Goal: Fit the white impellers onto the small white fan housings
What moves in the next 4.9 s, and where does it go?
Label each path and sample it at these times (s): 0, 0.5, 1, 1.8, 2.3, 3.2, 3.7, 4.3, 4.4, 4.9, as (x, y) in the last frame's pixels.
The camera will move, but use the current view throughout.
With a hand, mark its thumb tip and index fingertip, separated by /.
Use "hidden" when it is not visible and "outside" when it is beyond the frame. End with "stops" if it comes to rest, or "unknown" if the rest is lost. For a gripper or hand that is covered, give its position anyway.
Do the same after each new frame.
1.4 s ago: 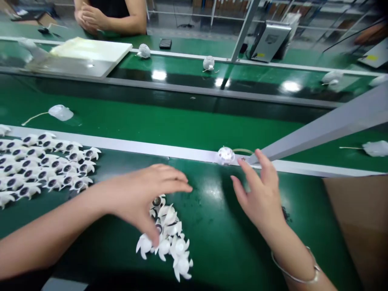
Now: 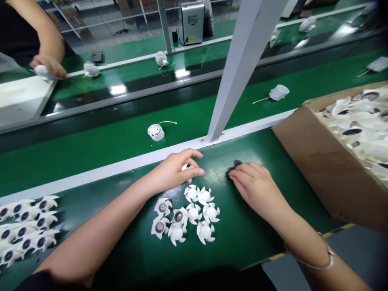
white fan housing with wire: (279, 92) (279, 92) hidden hidden hidden (199, 163) (149, 129) stops
white impeller: (187, 169) (200, 164) (200, 163) (202, 163) (201, 163) hidden hidden hidden hidden hidden
white impeller: (192, 193) (192, 193) (192, 193) (192, 193) (192, 193) (192, 193) (194, 195) (207, 175) (209, 172) (207, 168)
left hand: (205, 171)/(203, 160) (203, 177)/(211, 158) (202, 174)/(208, 157) (203, 175)/(208, 156) (206, 169)/(210, 150) (205, 158)/(205, 146) (190, 200)/(197, 186) (198, 168)/(205, 173) (200, 171)/(206, 174) (202, 175)/(206, 167)
right hand: (234, 176)/(230, 177) (224, 166)/(222, 168) (206, 162)/(204, 164) (224, 156)/(218, 150) (237, 119)/(245, 114) (208, 173)/(204, 169) (229, 155)/(227, 153) (230, 175)/(228, 177) (230, 175)/(229, 178) (210, 168)/(208, 170)

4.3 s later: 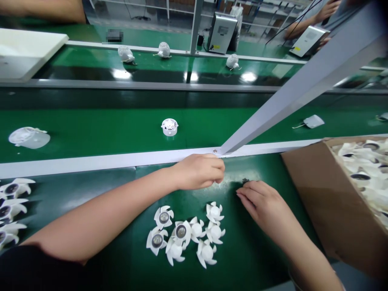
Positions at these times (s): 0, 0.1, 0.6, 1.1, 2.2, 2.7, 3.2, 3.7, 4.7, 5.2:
white fan housing with wire: (313, 121) (313, 121) (313, 121) (313, 121) (281, 114) (286, 140) (206, 181) (212, 179) (45, 140) (45, 140)
white impeller: (215, 188) (217, 185) (215, 180) (216, 181) (211, 179) (214, 178) hidden hidden hidden hidden
white impeller: (214, 212) (214, 212) (214, 212) (214, 212) (214, 212) (214, 212) (214, 212) (214, 212) (220, 183) (213, 179)
left hand: (211, 180)/(217, 187) (213, 184)/(218, 188) (213, 188)/(218, 180) (213, 186)/(217, 178) (212, 184)/(219, 176) (218, 186)/(220, 174) (220, 173)/(217, 167) (221, 163)/(217, 159) (222, 184)/(227, 187) (221, 192)/(230, 176)
right hand: (241, 193)/(237, 194) (241, 193)/(238, 196) (222, 182)/(220, 184) (218, 183)/(217, 183) (269, 116)/(285, 114) (273, 137)/(278, 134) (220, 189)/(217, 185) (218, 181)/(214, 177) (241, 193)/(241, 203) (237, 189)/(234, 191)

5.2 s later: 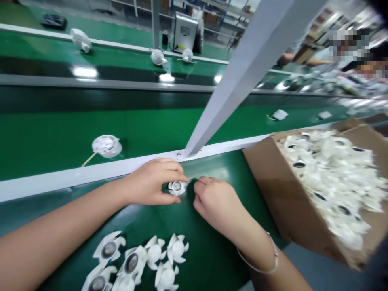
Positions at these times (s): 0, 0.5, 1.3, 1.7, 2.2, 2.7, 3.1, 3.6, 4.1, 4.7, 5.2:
white fan housing with wire: (279, 115) (279, 115) (279, 115) (279, 115) (279, 115) (237, 145) (203, 170) (209, 178) (179, 186) (181, 187) (167, 156)
left hand: (181, 203)/(191, 182) (178, 201)/(194, 166) (178, 205)/(191, 172) (177, 205)/(191, 175) (178, 206)/(190, 178) (179, 206)/(189, 177) (179, 203)/(189, 177) (180, 202)/(187, 179) (180, 181)/(183, 164) (180, 187)/(161, 187) (175, 263)/(184, 257)
right hand: (201, 194)/(199, 197) (185, 189)/(185, 193) (212, 165)/(209, 163) unknown

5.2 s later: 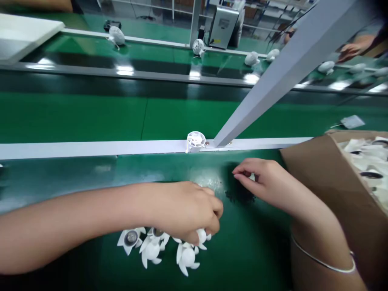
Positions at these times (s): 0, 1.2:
white impeller: (202, 236) (208, 174)
left hand: (197, 241)/(206, 238) (208, 184)/(209, 169)
right hand: (236, 174)/(231, 178) (216, 177)/(213, 182)

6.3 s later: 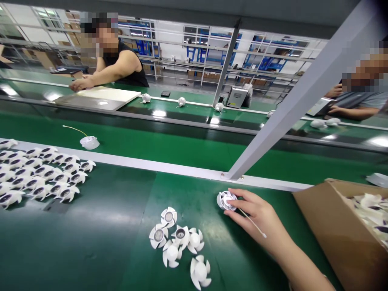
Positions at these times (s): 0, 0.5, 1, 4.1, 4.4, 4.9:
white fan housing with wire: (227, 200) (224, 204) (208, 192) (145, 140) stops
white impeller: (169, 217) (169, 217) (169, 217) (169, 217) (210, 192) (216, 198)
right hand: (230, 209)/(226, 203) (227, 208)/(226, 205) (219, 191)/(215, 181) (256, 197)/(257, 204) (261, 197)/(257, 202) (220, 200)/(221, 204)

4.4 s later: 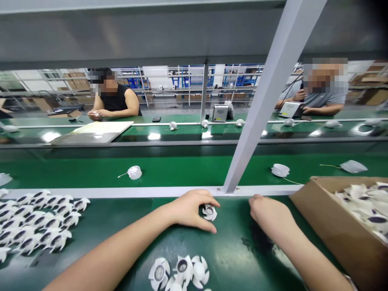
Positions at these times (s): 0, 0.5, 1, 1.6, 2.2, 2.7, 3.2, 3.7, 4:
white fan housing with wire: (280, 171) (280, 171) (280, 171) (280, 171) (280, 171) (280, 171) (280, 171) (213, 174) (253, 192)
white impeller: (209, 212) (217, 217) (215, 216) (218, 217) (220, 217) (218, 218) (219, 217) (217, 218) (215, 216)
left hand: (216, 233)/(222, 207) (217, 229)/(222, 204) (216, 227)/(223, 204) (219, 229)/(221, 211) (219, 229)/(222, 219) (218, 229)/(222, 220) (218, 227)/(224, 219) (217, 230)/(228, 210) (217, 230)/(223, 191)
right hand: (262, 207)/(259, 214) (221, 219)/(223, 223) (220, 215)/(221, 219) (243, 202)/(241, 202) (243, 175)/(246, 174) (239, 182)/(232, 176) (242, 183)/(241, 183) (243, 179)/(245, 173) (269, 175)/(272, 163)

